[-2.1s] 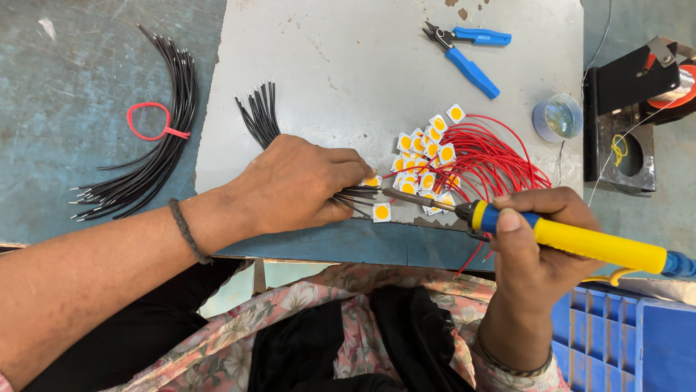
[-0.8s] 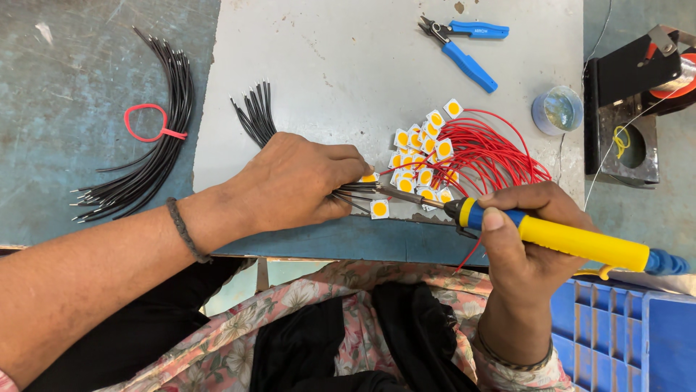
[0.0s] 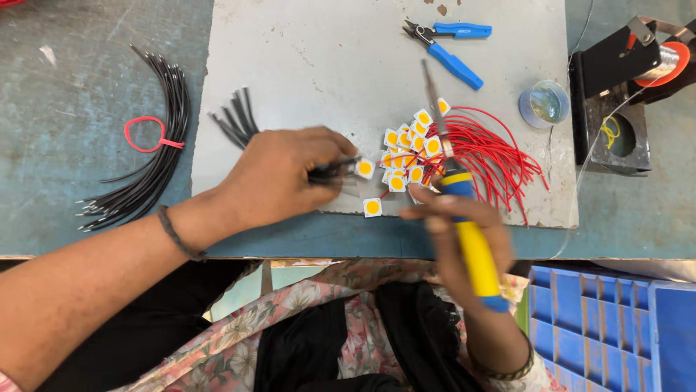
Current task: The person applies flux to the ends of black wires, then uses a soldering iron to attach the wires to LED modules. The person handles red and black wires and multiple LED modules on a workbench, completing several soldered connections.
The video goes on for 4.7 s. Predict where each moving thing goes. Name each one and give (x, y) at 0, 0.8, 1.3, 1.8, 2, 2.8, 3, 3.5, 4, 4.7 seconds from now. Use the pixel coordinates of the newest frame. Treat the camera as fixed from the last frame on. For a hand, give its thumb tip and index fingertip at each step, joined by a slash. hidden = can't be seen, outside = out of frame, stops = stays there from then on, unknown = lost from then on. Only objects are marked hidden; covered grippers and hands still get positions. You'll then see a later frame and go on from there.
yellow and blue soldering iron: (458, 187) (415, 175) (408, 180) (402, 188) (399, 192) (531, 279) (498, 282) (486, 276) (498, 275) (505, 263)
loose bunch of black wires: (272, 155) (280, 201) (270, 204) (263, 209) (262, 211) (267, 201) (268, 199) (273, 199) (274, 198) (278, 193)
white and yellow LED module: (365, 168) (355, 178) stops
white and yellow LED module: (373, 207) (363, 210) (359, 220) (356, 227) (354, 230) (355, 224) (357, 223) (359, 221) (361, 219) (362, 215)
left hand: (334, 189)/(345, 162) (333, 240)/(346, 214) (320, 245)/(327, 227) (319, 255)/(326, 229) (318, 253)/(330, 232) (324, 247)/(346, 218) (326, 250)/(347, 219) (329, 247)/(349, 217) (333, 243)/(349, 215) (333, 240)/(353, 211)
right hand: (433, 222)/(447, 197) (373, 220)/(395, 187) (363, 227)/(387, 192) (357, 234)/(383, 200) (358, 237)/(379, 206) (550, 281)/(537, 267) (495, 279)/(493, 264) (470, 265)/(472, 250) (483, 265)/(482, 248) (495, 257)/(492, 240)

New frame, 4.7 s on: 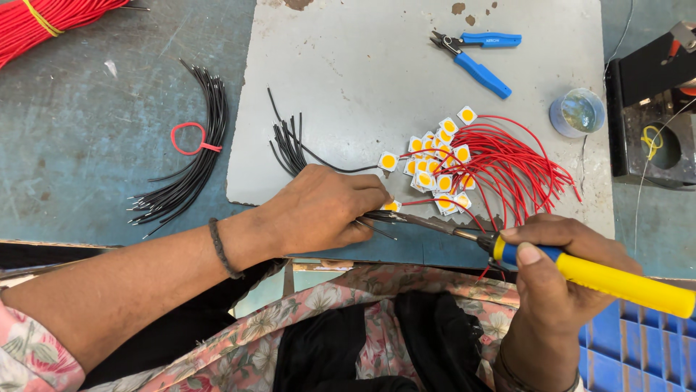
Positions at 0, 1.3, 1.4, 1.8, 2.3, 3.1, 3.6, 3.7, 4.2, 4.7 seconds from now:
yellow and blue soldering iron: (535, 255) (607, 197) (600, 203) (642, 254) (627, 211) (458, 197) (429, 166) (421, 174) (436, 183) (432, 188)
loose bunch of black wires: (313, 183) (319, 178) (312, 173) (287, 170) (241, 31) (307, 182) (284, 188) stops
white and yellow LED module: (391, 206) (394, 201) (390, 198) (370, 193) (297, 13) (351, 102) stops
white and yellow LED module: hidden hidden hidden hidden hidden (399, 219) (380, 204) (373, 206) (376, 204) (371, 211)
left hand: (363, 229)/(383, 202) (373, 217)/(385, 195) (365, 212)/(378, 190) (345, 203)/(358, 179) (278, 38)/(259, 31) (369, 196)/(368, 177) (336, 217)/(342, 201) (336, 224)/(340, 206) (337, 231)/(348, 208) (336, 243)/(352, 209)
right hand: (525, 247)/(522, 233) (617, 247)/(644, 189) (609, 252)/(635, 191) (631, 285)/(652, 248) (566, 231)/(622, 214) (410, 234)/(436, 203) (383, 209)/(407, 176) (380, 214)/(398, 184) (393, 215)/(413, 192) (399, 224)/(411, 200)

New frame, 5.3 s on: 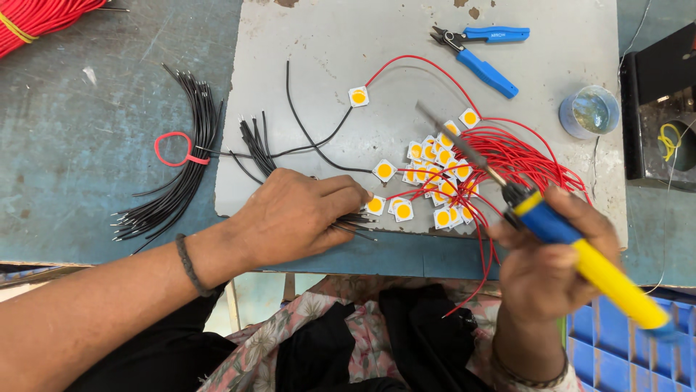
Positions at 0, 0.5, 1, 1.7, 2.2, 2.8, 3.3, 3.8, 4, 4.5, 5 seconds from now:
yellow and blue soldering iron: (539, 218) (528, 245) (517, 245) (517, 248) (514, 244) (519, 194) (461, 184) (470, 192) (470, 198) (545, 234) (549, 264)
loose bunch of black wires: (287, 189) (288, 185) (291, 186) (289, 183) (291, 181) (280, 179) (286, 157) (290, 193) stops
white and yellow LED module: (375, 205) (376, 202) (376, 200) (375, 199) (375, 200) (372, 184) (372, 165) stops
left hand: (348, 232)/(358, 202) (349, 225)/(357, 200) (351, 225)/(360, 198) (351, 224)/(357, 199) (351, 222)/(347, 204) (342, 210)/(348, 187) (340, 197)/(352, 179) (348, 227)/(354, 205) (351, 233)/(353, 211) (352, 243)/(355, 214) (352, 240)/(354, 210)
right hand: (555, 254)/(565, 201) (525, 240)/(519, 227) (500, 237)/(500, 226) (501, 237)/(502, 224) (504, 237)/(503, 225) (506, 226)/(510, 192) (429, 214)/(439, 191) (440, 216)/(450, 198) (443, 220)/(449, 201) (556, 269)/(567, 221) (545, 256)/(546, 244)

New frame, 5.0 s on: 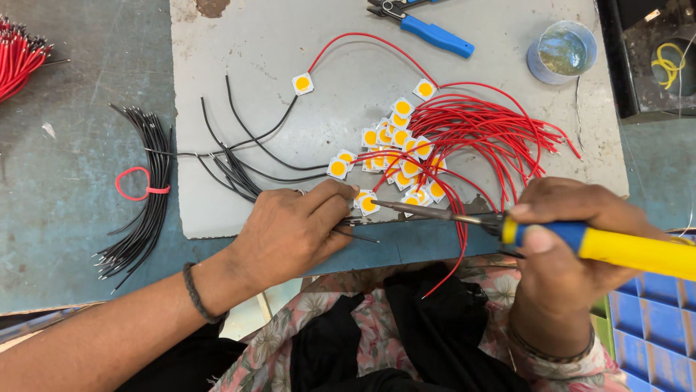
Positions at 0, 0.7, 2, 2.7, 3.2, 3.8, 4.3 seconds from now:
yellow and blue soldering iron: (544, 235) (500, 233) (490, 220) (481, 224) (489, 219) (539, 182) (414, 166)
loose bunch of black wires: (274, 204) (273, 202) (260, 190) (268, 188) stops
white and yellow LED module: (362, 198) (362, 198) (346, 199) (348, 198) (347, 200) (348, 199) (346, 188)
left hand: (346, 238)/(341, 209) (348, 231)/(342, 207) (325, 226)/(335, 200) (331, 223)/(338, 198) (331, 221)/(341, 197) (335, 221)/(345, 196) (327, 209)/(334, 183)
right hand: (537, 228)/(540, 213) (465, 221)/(473, 210) (466, 213)/(476, 204) (452, 215)/(461, 205) (465, 210)/(475, 200) (524, 199)/(534, 170) (388, 209)/(389, 184)

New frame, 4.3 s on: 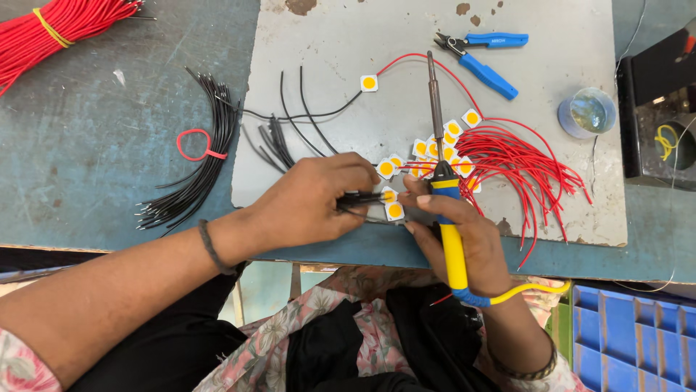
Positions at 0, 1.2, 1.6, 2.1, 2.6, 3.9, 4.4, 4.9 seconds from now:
yellow and blue soldering iron: (446, 189) (439, 183) (436, 188) (440, 190) (586, 247) (535, 267) (545, 257) (537, 254)
loose bunch of black wires: (310, 183) (296, 194) (297, 196) (298, 194) (305, 192) stops
left hand: (358, 214)/(369, 191) (365, 227)/(363, 219) (360, 238)/(361, 229) (361, 238)/(366, 220) (369, 240)/(371, 221) (370, 239)/(374, 219) stops
right hand: (411, 225)/(422, 201) (395, 228)/(420, 189) (392, 229)/(415, 193) (403, 225)/(423, 190) (616, 261)/(607, 231) (526, 270)/(522, 252) (550, 258)/(541, 247) (543, 253)/(533, 241)

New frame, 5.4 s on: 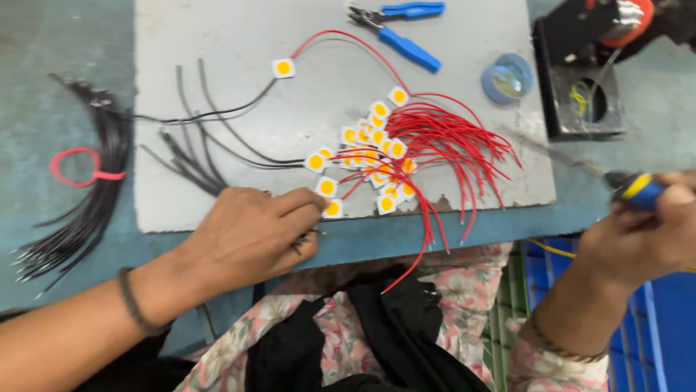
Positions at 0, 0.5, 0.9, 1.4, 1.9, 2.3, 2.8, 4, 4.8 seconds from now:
yellow and blue soldering iron: (642, 191) (665, 186) (664, 187) (689, 200) (496, 235) (476, 231) (488, 225) (475, 225) (477, 167)
loose bunch of black wires: (226, 197) (217, 199) (216, 200) (219, 200) (233, 196) (237, 194) (238, 191) stops
left hand: (309, 234)/(306, 220) (301, 237)/(294, 228) (301, 239)/(294, 229) (304, 236)/(297, 230) (312, 230)/(306, 217) (319, 233)/(313, 214) (317, 231)/(312, 212) (317, 231)/(311, 212) (318, 224)/(312, 206)
right hand: (670, 198)/(654, 198) (694, 185)/(679, 187) (691, 187)/(674, 191) outside/(684, 209) (499, 236)/(495, 214) (468, 233)/(462, 219) (486, 225)/(480, 208) (467, 226)/(463, 212) (483, 209)/(481, 169)

